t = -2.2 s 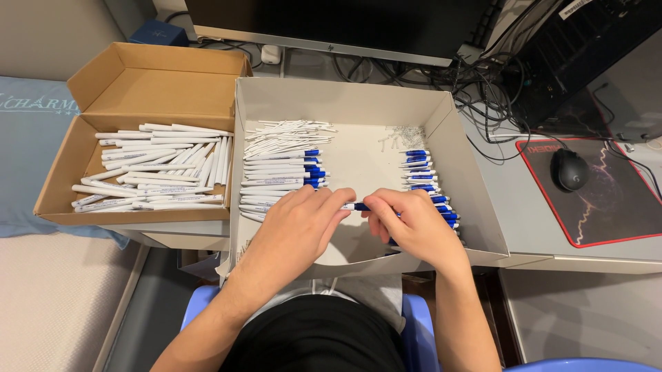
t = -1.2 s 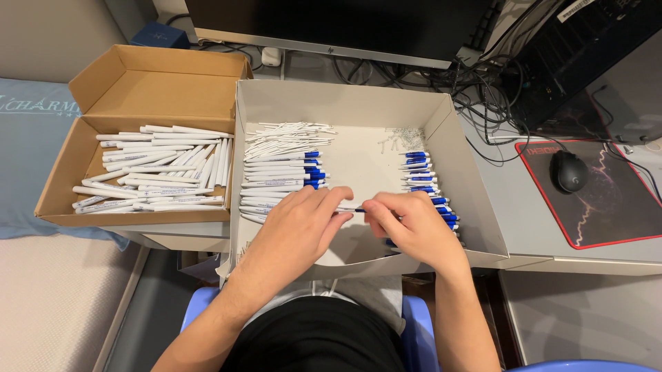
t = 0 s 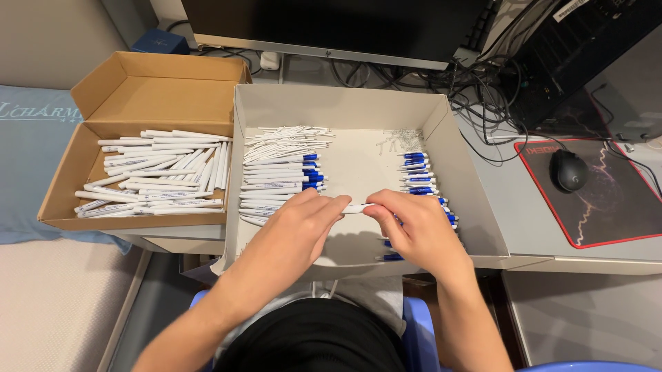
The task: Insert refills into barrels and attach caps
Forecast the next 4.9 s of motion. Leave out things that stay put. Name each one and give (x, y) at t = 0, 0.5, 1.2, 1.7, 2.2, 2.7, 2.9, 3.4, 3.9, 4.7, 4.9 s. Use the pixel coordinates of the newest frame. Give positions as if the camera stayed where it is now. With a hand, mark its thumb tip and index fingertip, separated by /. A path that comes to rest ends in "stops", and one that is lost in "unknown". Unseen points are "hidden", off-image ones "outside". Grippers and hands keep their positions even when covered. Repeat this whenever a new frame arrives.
white pen with blue cap: (348, 209) (292, 191) (287, 186) hidden hidden hidden hidden hidden hidden hidden hidden
thin white ink refill: hidden hidden hidden (306, 142) (307, 136) (394, 131) (420, 151) (368, 133) (360, 146) (345, 176) (355, 175)
left hand: (334, 218)/(352, 208) (295, 197)/(294, 189) (275, 202)/(275, 196) (270, 255)/(271, 260) (264, 258)/(266, 265) (267, 261)/(265, 264) (270, 261)/(269, 262) (274, 264)/(269, 262) (270, 260)/(268, 261) (351, 230)/(339, 230) (340, 220)/(345, 223)
right hand: (370, 205)/(362, 213) (417, 206)/(407, 199) (394, 224)/(394, 223) (326, 158)/(321, 150) (326, 144)/(329, 142) (413, 159)/(395, 161) (434, 181)/(413, 177) (389, 153)/(383, 153) (382, 148)/(380, 152) (354, 220)/(352, 223) (358, 212)/(347, 214)

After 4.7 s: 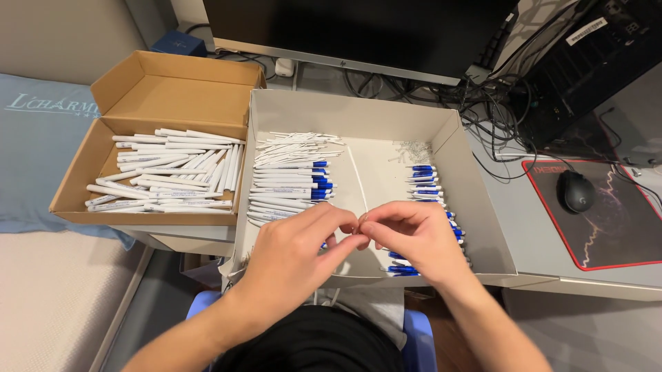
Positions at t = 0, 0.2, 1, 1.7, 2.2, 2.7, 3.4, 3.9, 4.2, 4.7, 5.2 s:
thin white ink refill: (359, 183) (369, 182) (406, 183) (397, 203) (391, 212) (370, 231) (376, 211) (376, 212) (367, 214) (332, 214) hidden
small metal spring: (361, 222) (358, 218) (355, 218) (355, 220) (353, 220) (353, 210) (352, 197) (347, 205) (339, 212) hidden hidden
white pen barrel: hidden hidden hidden hidden hidden hidden (209, 201) (264, 197) (303, 211) (304, 216) (261, 183)
left hand: (364, 236)/(352, 236) (354, 225)/(358, 228) (344, 222)/(352, 221) (345, 226)/(352, 228) (343, 222)/(350, 224) (348, 226)/(347, 224) (218, 203)/(224, 200) (281, 199)/(287, 185) (318, 214)/(317, 205) (322, 221)/(321, 210) (261, 195)/(260, 152)
right hand: (365, 227)/(363, 229) (370, 219)/(359, 220) (382, 204)/(380, 202) (366, 220)/(366, 210) (365, 223)/(359, 212) (363, 231)/(360, 234) (378, 215)/(370, 218) (377, 214)/(367, 214) (376, 218)/(365, 217) (342, 225)/(324, 188) (304, 250)/(289, 253)

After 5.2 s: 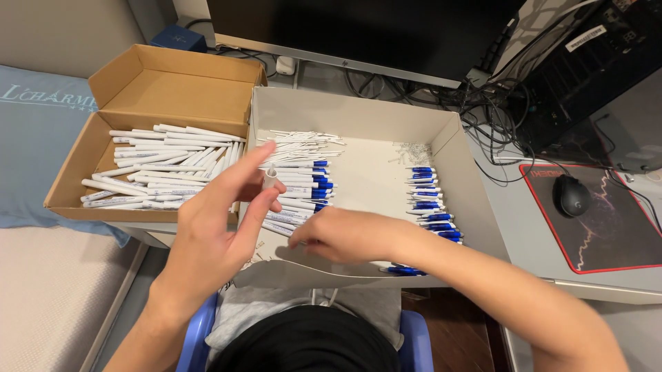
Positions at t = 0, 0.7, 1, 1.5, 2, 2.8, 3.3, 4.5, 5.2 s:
white pen barrel: (269, 182) (271, 197) (266, 196) (277, 200) (288, 199) (329, 215) (332, 222) (332, 225) (327, 217)
blue pen cap with white clip: hidden hidden hidden hidden (415, 189) (369, 213) (356, 220) (361, 219) (404, 213)
left hand: (268, 193)/(269, 150) (273, 203)/(279, 181) (267, 202)/(273, 181) (279, 208)/(286, 190) (286, 209)/(299, 183) (370, 237)/(364, 204) (348, 231)/(360, 217) (343, 230)/(360, 219) (335, 224)/(347, 185)
right hand: (307, 250)/(291, 252) (313, 260)/(307, 266) (309, 259)/(316, 253) (411, 166)/(403, 176) (416, 197)/(427, 207) (381, 212)/(377, 214) (398, 203)/(381, 193) (368, 224)/(366, 208) (402, 217)/(389, 208)

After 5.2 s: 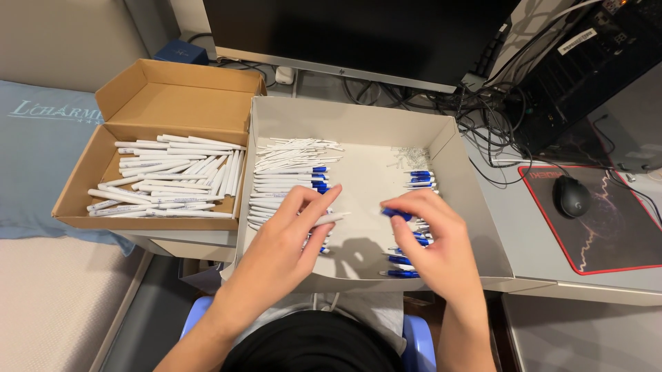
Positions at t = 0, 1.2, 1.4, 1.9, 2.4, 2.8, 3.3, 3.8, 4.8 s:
white pen barrel: (321, 220) (319, 224) (319, 224) (319, 229) (321, 232) stops
blue pen cap with white clip: (397, 214) (368, 224) (368, 224) (365, 230) stops
left hand: (329, 227)/(340, 188) (331, 229)/(340, 219) (331, 228)/(340, 218) (334, 235)/(341, 225) (340, 240)/(344, 233) (338, 239)/(343, 231) (334, 242)/(339, 226) (335, 244)/(344, 233) (341, 245)/(340, 235)
right hand: (395, 218)/(382, 210) (370, 228)/(356, 218) (371, 227)/(356, 218) (363, 236)/(358, 228) (365, 232)/(357, 229) (365, 236)/(354, 226) (370, 236)/(357, 228) (373, 231)/(375, 256) (368, 238)/(362, 229)

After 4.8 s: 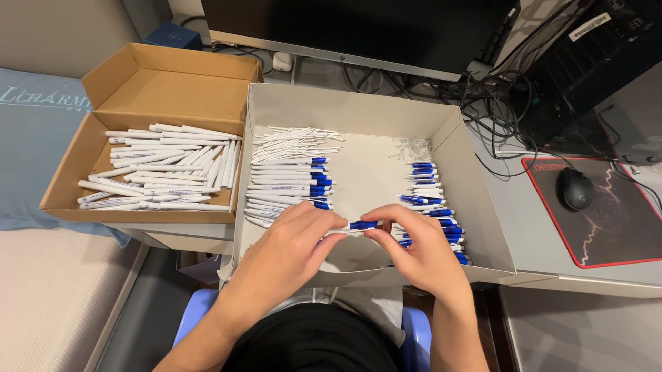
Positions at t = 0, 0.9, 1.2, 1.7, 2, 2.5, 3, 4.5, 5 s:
left hand: (341, 239)/(341, 228) (338, 240)/(347, 229) (335, 234)/(340, 227) (345, 248)/(351, 221) (343, 240)/(352, 222) (349, 247)/(355, 225) (348, 241)/(354, 219) (348, 251)/(353, 218) (348, 243)/(347, 234)
right hand: (369, 231)/(363, 222) (372, 222)/(381, 250) (361, 236)/(357, 211) (373, 225)/(374, 247) (366, 228)/(358, 214) (371, 224)/(390, 258) (369, 229)/(358, 224) (365, 233)/(368, 241) (364, 238)/(360, 232)

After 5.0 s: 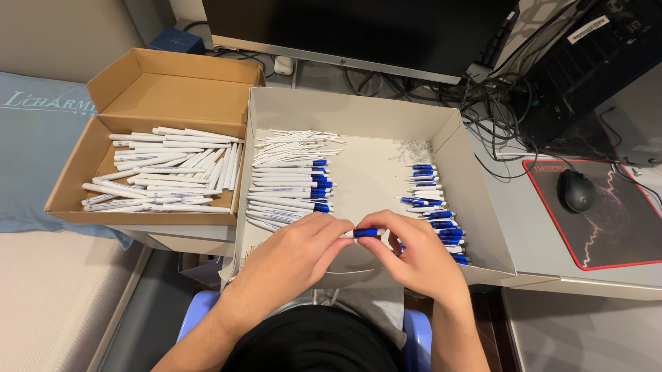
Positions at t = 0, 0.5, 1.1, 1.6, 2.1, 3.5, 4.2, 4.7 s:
white pen barrel: (327, 235) (327, 236) (329, 235) (328, 235) (342, 225) (292, 175) (294, 168) (290, 166)
blue pen cap with white clip: (366, 232) (368, 235) (368, 233) (367, 232) (386, 223) (329, 168) (327, 161) (321, 164)
left hand: (348, 244)/(348, 235) (346, 244)/(348, 238) (350, 248)/(355, 222) (349, 246)/(346, 234) (325, 236)/(332, 221) (293, 180)/(282, 181) (290, 174)/(284, 170) (278, 173)/(277, 179)
right hand: (364, 239)/(360, 233) (366, 231)/(373, 251) (368, 234)/(361, 235) (363, 244)/(360, 222) (383, 223)/(373, 219) (383, 214)/(373, 208) (381, 216)/(372, 211) (379, 217)/(369, 213)

